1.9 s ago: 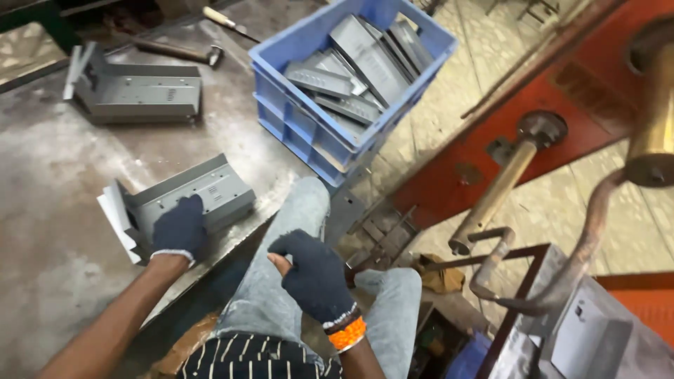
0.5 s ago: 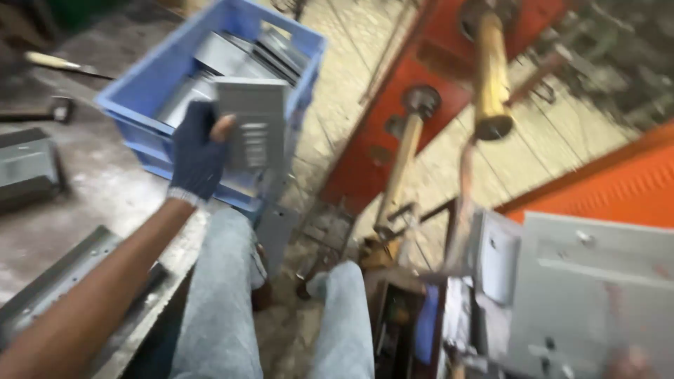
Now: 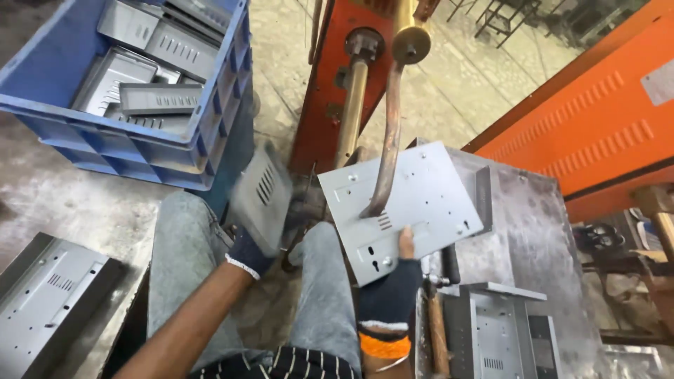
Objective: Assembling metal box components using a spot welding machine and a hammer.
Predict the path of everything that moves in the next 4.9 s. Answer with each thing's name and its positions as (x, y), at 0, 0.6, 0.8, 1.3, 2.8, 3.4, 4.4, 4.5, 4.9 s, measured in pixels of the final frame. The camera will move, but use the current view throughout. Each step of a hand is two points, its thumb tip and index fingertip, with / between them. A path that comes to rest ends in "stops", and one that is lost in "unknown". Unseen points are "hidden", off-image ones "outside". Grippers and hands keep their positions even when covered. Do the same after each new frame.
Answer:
grey sheet-metal box body: (402, 211) (393, 218) (393, 222) (395, 210) (403, 181) (382, 202) (404, 179) (409, 181) (409, 174)
small louvered metal end panel: (262, 195) (313, 222) (314, 225) (322, 220) (339, 181) (333, 255) (360, 239) (363, 242) (376, 235)
left hand: (281, 220)/(291, 214) (304, 207)/(325, 223) (309, 209)/(328, 220) (339, 275)/(307, 190) (345, 233)/(329, 157) (306, 202)/(322, 183) (331, 198)/(345, 194) (332, 200)/(346, 196) (340, 205)/(350, 195)
right hand: (408, 235)/(389, 218) (374, 250)/(376, 235) (373, 254)/(384, 237) (380, 243)/(394, 221) (387, 210)/(373, 206) (402, 234)/(391, 215) (422, 210)/(423, 192) (424, 215)/(425, 194) (431, 200)/(421, 185)

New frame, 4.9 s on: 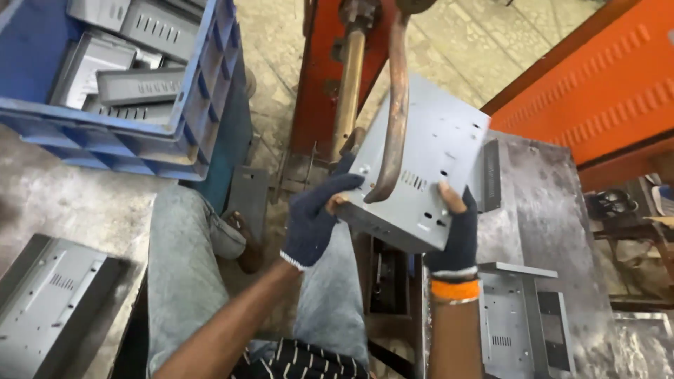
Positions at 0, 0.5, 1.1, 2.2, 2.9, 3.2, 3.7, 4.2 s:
grey sheet-metal box body: (419, 160) (402, 141) (387, 147) (379, 149) (411, 196) (420, 190) (424, 208) (415, 189)
small louvered metal end panel: (384, 227) (398, 220) (375, 224) (353, 221) (338, 190) (342, 190) (340, 209) (338, 190)
left hand: (343, 199)/(354, 187) (360, 219)/(351, 185) (332, 213)/(319, 172) (320, 203)/(307, 166) (351, 203)/(340, 142) (352, 212)/(347, 141) (351, 227)/(350, 162) (339, 187)/(349, 148)
right hand: (444, 189)/(433, 170) (438, 163)/(423, 151) (420, 167)/(407, 153) (420, 177)/(405, 166) (387, 183)/(393, 189) (387, 192)/(399, 199) (377, 202)/(384, 206) (386, 187)/(386, 186)

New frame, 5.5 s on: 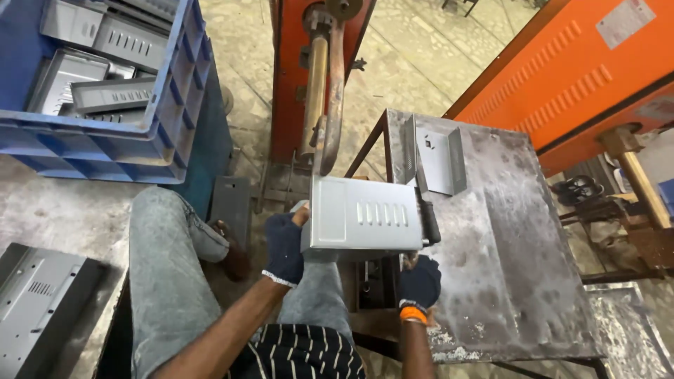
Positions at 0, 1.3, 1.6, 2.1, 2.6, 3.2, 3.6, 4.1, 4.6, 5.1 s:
grey sheet-metal box body: (358, 237) (284, 195) (279, 120) (265, 82) (263, 73) (274, 89) (262, 97) (416, 239) (509, 265) (481, 260)
small louvered metal end panel: (369, 215) (352, 202) (345, 154) (331, 133) (328, 124) (337, 135) (332, 145) (479, 282) (457, 266) (447, 267)
wooden-handled ball-peen hammer: (418, 286) (423, 255) (424, 247) stops
left hand: (307, 208)/(307, 230) (287, 181)/(274, 206) (308, 138)/(287, 153) (299, 133)/(287, 134) (301, 134)/(292, 133) (318, 123)/(307, 125) (314, 135)/(302, 137) (439, 270)/(424, 266) (404, 258)/(407, 253) (122, 270)/(98, 259)
right hand: (406, 259)/(419, 261) (413, 233)/(412, 224) (366, 192)/(382, 162) (322, 160)/(343, 123) (323, 165)/(342, 128) (371, 150)/(350, 135) (370, 150)/(340, 147) (491, 240)/(466, 262) (446, 264)/(470, 253) (269, 237)/(272, 219)

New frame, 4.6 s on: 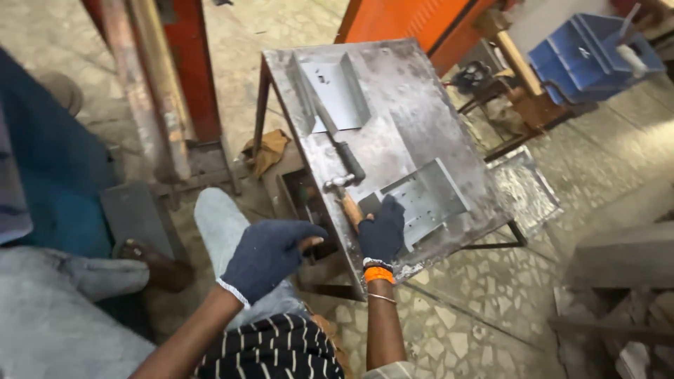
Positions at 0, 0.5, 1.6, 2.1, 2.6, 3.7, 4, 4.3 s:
grey sheet-metal box body: (416, 205) (390, 211) stops
grey sheet-metal box body: outside outside (90, 107) (28, 102) (317, 84) (221, 135) (228, 138) (238, 129)
small louvered metal end panel: (374, 219) (361, 230) stops
small louvered metal end panel: outside outside outside outside (48, 224) (126, 192) (153, 188) (145, 175)
left hand: (314, 241)/(317, 233) outside outside outside (65, 207)/(100, 196) (95, 179)/(155, 152) (129, 176)/(184, 177) (125, 163)/(169, 156)
right hand: (368, 214)/(386, 195) (156, 279)/(149, 258) (101, 173)/(136, 144) (45, 192)/(91, 152) (309, 117)/(301, 94) (213, 186)/(218, 161) (221, 188)/(223, 165) (219, 182)/(218, 166)

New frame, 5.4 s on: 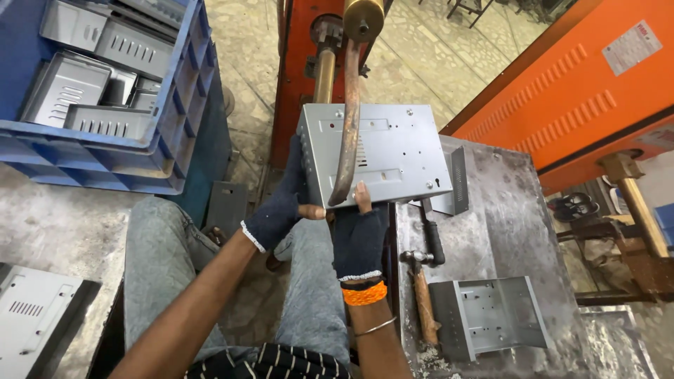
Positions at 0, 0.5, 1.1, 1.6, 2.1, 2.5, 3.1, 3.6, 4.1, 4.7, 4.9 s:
grey sheet-metal box body: (376, 154) (383, 159) (376, 173) (376, 185) (361, 183) (351, 170) (350, 143) (354, 155) (352, 173) (371, 170) (374, 166)
small louvered metal end panel: (310, 160) (312, 161) (309, 212) (336, 239) (326, 236) (294, 199) (289, 167) (294, 186) (310, 229) (341, 231) (345, 234)
left hand: (325, 218)/(296, 135) (325, 221)/(299, 137) (286, 176)/(286, 142) (295, 194)/(319, 183) (290, 184)/(308, 166) (307, 198)/(273, 170) (302, 170)/(273, 147) (303, 189)/(267, 168) (266, 187)/(262, 157) (296, 192)/(316, 187) (296, 197)/(314, 192)
right hand: (362, 190)/(358, 174) (361, 192)/(358, 174) (373, 221)/(381, 196) (392, 210)/(394, 191) (394, 204)/(384, 185) (369, 200)/(361, 180) (361, 173)/(361, 156) (359, 187)/(367, 169) (381, 204)/(377, 180) (394, 202)/(392, 187) (396, 197)/(394, 183)

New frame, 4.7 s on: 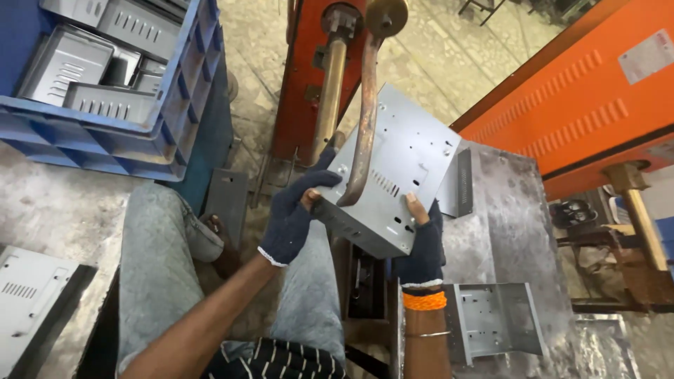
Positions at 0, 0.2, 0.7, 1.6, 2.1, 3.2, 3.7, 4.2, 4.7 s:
grey sheet-metal box body: (390, 168) (393, 164) (384, 155) (358, 150) (335, 141) (389, 145) (339, 179) (331, 165) (319, 165)
small louvered metal end panel: (356, 230) (360, 232) (372, 228) (342, 226) (308, 211) (391, 220) (330, 260) (320, 247) (305, 251)
wooden-handled ball-peen hammer: (434, 298) (434, 298) (434, 298) (434, 298) (434, 298) (434, 298) (434, 298) (429, 290) (482, 364)
left hand: (313, 189)/(332, 183) (312, 193)/(329, 188) (336, 212)/(337, 185) (305, 217)/(296, 174) (273, 204)/(264, 166) (355, 227)/(336, 183) (250, 187)/(296, 187) (300, 263)/(317, 248) (355, 261)/(351, 239)
right hand: (412, 202)/(409, 185) (413, 197)/(411, 181) (420, 177)/(406, 163) (402, 174)/(388, 163) (349, 186)/(361, 168) (430, 163)/(411, 154) (405, 203)/(398, 194) (419, 276)/(429, 272) (443, 322)/(466, 302)

